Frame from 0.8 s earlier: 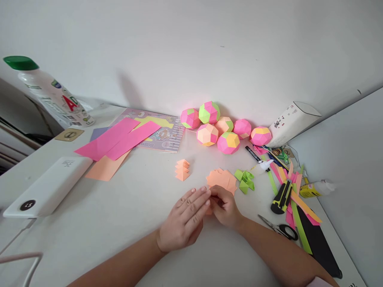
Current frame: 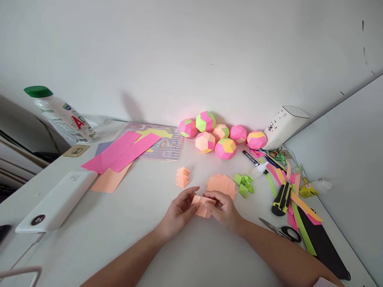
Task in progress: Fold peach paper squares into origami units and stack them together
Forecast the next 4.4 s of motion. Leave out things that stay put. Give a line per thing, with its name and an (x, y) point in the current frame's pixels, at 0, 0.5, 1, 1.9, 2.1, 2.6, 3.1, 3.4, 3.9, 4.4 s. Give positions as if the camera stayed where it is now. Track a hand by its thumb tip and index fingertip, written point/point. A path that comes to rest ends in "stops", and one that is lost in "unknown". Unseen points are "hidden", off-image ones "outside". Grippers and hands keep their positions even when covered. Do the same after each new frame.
left hand: (198, 203)/(199, 189) (198, 203)/(202, 208) (201, 206)/(207, 199) (202, 207)/(208, 206) (202, 206)/(208, 210) (203, 207)/(205, 216) (201, 203)/(201, 199) (202, 204)/(204, 201) (202, 205)/(204, 201) (202, 204)/(201, 203)
right hand: (206, 203)/(203, 197) (205, 203)/(209, 211) (206, 205)/(206, 209) (207, 203)/(206, 206) (207, 204)/(206, 206) (207, 204)/(206, 208) (211, 198)/(207, 197) (207, 204)/(203, 201) (206, 205)/(200, 202) (206, 204)/(200, 203)

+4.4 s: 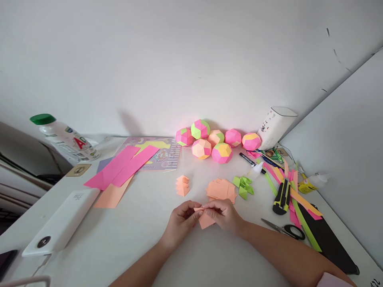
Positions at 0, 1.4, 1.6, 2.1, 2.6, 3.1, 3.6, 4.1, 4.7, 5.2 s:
peach paper square: (205, 217) (206, 218) (205, 219) (205, 216) (206, 221) (201, 215) (202, 213) (202, 211) (199, 216) (200, 207)
left hand: (202, 210)/(202, 209) (199, 208)/(200, 211) (200, 210)/(199, 217) (192, 202)/(193, 208) (201, 213)/(200, 220) (192, 205)/(190, 212) (191, 200)/(193, 208) (195, 202)/(193, 202) (196, 205)/(197, 205) (200, 212)/(202, 200)
right hand: (206, 209)/(200, 208) (206, 211)/(200, 211) (205, 212)/(199, 211) (207, 208)/(203, 208) (207, 215)/(207, 217) (210, 207)/(212, 210) (208, 205)/(211, 207) (207, 207)/(207, 210) (205, 212)/(202, 199) (204, 211)/(206, 216)

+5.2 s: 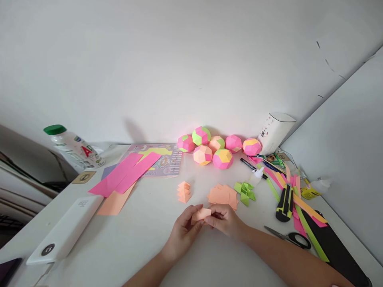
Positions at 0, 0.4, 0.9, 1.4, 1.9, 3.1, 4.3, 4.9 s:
peach paper square: (202, 214) (202, 215) (203, 215) (201, 217) (202, 219) (201, 220) stops
left hand: (202, 219)/(203, 206) (202, 220)/(203, 204) (203, 222)/(205, 203) (204, 219)/(209, 211) (204, 219)/(210, 212) (205, 220)/(210, 218) (203, 217)/(204, 220) (203, 217)/(205, 224)
right hand: (206, 218)/(208, 223) (206, 218)/(210, 227) (206, 217)/(209, 227) (207, 216)/(209, 218) (207, 216)/(206, 214) (208, 215)/(209, 218) (209, 214)/(208, 217) (206, 216)/(204, 220)

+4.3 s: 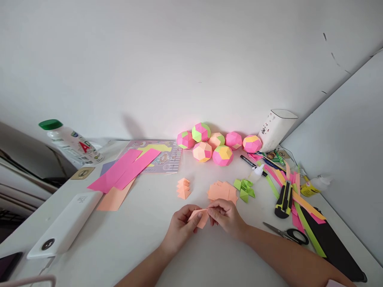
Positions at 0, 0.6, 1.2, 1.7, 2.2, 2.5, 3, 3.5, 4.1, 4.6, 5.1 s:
peach paper square: (200, 217) (200, 218) (201, 220) (202, 222) (202, 223) (202, 224) (204, 223) (203, 221) (203, 227) (204, 226) (201, 220)
left hand: (202, 213)/(204, 216) (203, 213)/(205, 220) (201, 212)/(204, 219) (202, 213)/(205, 218) (203, 213)/(203, 221) (202, 215)/(200, 223) (197, 212)/(195, 218) (199, 212)/(195, 222) (202, 218)/(198, 225) (202, 217)/(198, 225) (196, 209)/(195, 216)
right hand: (209, 210)/(208, 214) (206, 213)/(204, 216) (206, 212)/(205, 217) (205, 214)/(203, 217) (205, 214)/(204, 220) (205, 217)/(204, 223) (208, 217)/(211, 222) (209, 213)/(212, 216) (208, 220)/(211, 223) (211, 220)/(212, 220) (215, 204)/(218, 207)

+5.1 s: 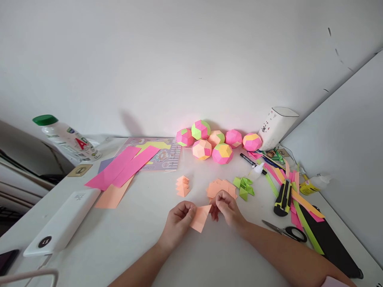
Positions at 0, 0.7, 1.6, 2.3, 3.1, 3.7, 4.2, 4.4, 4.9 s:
left hand: (195, 207)/(195, 214) (197, 207)/(199, 203) (201, 212)/(203, 205) (203, 214)/(204, 208) (205, 216)/(204, 205) (206, 217)/(206, 206) (206, 216)/(207, 209) stops
right hand: (214, 202)/(217, 205) (209, 204)/(207, 200) (207, 209)/(203, 208) (206, 212)/(204, 209) (205, 214)/(205, 208) (206, 210)/(205, 204) (207, 210)/(205, 204) (206, 212)/(204, 206) (205, 212)/(203, 206)

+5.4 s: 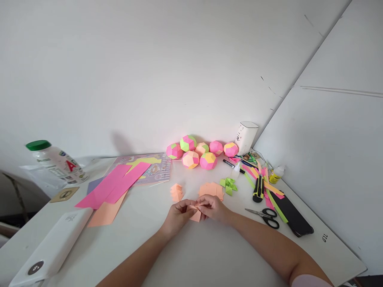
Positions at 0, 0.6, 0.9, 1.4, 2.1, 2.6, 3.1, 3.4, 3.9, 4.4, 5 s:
peach paper square: (195, 213) (195, 212) (194, 209) (195, 209) (196, 210) (197, 211) (197, 213) (198, 213) (197, 203) stops
left hand: (197, 208)/(198, 205) (195, 207)/(196, 203) (196, 206)/(195, 202) (196, 205)/(197, 207) (195, 207)/(197, 209) (196, 206)/(197, 210) (197, 208)/(195, 213) (197, 207)/(188, 215) (195, 202)/(193, 211) (195, 203)/(192, 203) (197, 209)/(199, 201)
right hand: (199, 207)/(196, 204) (198, 209)/(197, 207) (197, 210)/(196, 209) (198, 208)/(196, 210) (197, 207)/(197, 209) (198, 207)/(200, 211) (198, 209)/(201, 212) (199, 208)/(201, 210) stops

